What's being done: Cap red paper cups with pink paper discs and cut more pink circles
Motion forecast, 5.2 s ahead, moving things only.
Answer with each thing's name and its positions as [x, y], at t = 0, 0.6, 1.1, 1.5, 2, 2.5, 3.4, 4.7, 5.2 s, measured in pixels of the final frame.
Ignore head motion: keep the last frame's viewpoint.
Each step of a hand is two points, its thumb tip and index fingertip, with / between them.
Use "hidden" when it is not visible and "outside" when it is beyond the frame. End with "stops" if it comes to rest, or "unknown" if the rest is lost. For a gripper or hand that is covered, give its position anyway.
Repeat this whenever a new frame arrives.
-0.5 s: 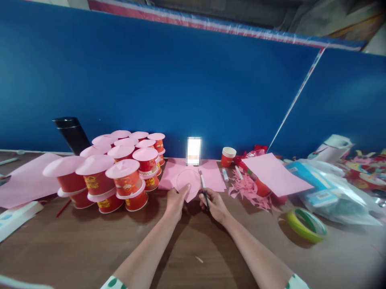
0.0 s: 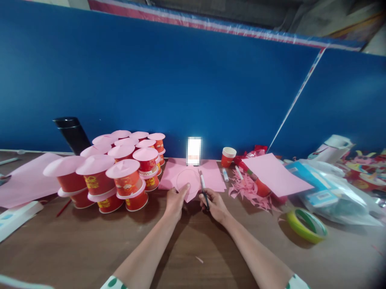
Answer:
pink paper piece with traced circle: [188, 183] [188, 183] [188, 183] [188, 184] [188, 184] [188, 184] [187, 183] [180, 180] [181, 180]
black-handled scissors: [204, 195] [204, 195] [205, 195] [205, 195] [205, 195] [205, 195] [209, 191] [205, 179] [233, 178]
white marker pen: [202, 180] [202, 180] [202, 180] [202, 180] [202, 180] [202, 180] [202, 180] [202, 172] [232, 171]
left hand: [189, 183]/[189, 184] [189, 183]/[188, 183] [192, 184]/[189, 183] [192, 185]/[190, 184] [192, 185]/[190, 184] [192, 185]/[190, 184] [192, 185]/[189, 183] [184, 181]/[182, 180] [185, 182]/[183, 179]
right hand: [200, 195]/[199, 196] [200, 195]/[199, 196] [200, 195]/[199, 196] [200, 195]/[199, 195] [200, 195]/[199, 196] [200, 195]/[199, 196] [204, 190]/[203, 188] [204, 184]/[207, 179] [235, 183]/[237, 181]

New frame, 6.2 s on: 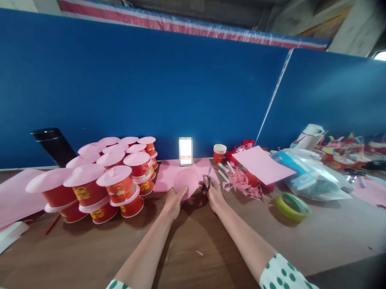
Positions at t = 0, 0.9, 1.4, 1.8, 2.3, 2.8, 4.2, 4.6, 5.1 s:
black-handled scissors: [209, 180] [206, 183] [205, 183] [205, 182] [205, 182] [199, 187] [196, 188] stops
left hand: [190, 185]/[187, 184] [194, 188]/[192, 190] [194, 188]/[192, 190] [194, 188]/[192, 189] [193, 189]/[192, 189] [186, 184]/[182, 183] stops
right hand: [204, 176]/[203, 175] [197, 186]/[203, 178] [197, 186]/[203, 177] [197, 186]/[203, 178] [197, 186]/[202, 178] [195, 187]/[194, 185] [191, 192]/[190, 190] stops

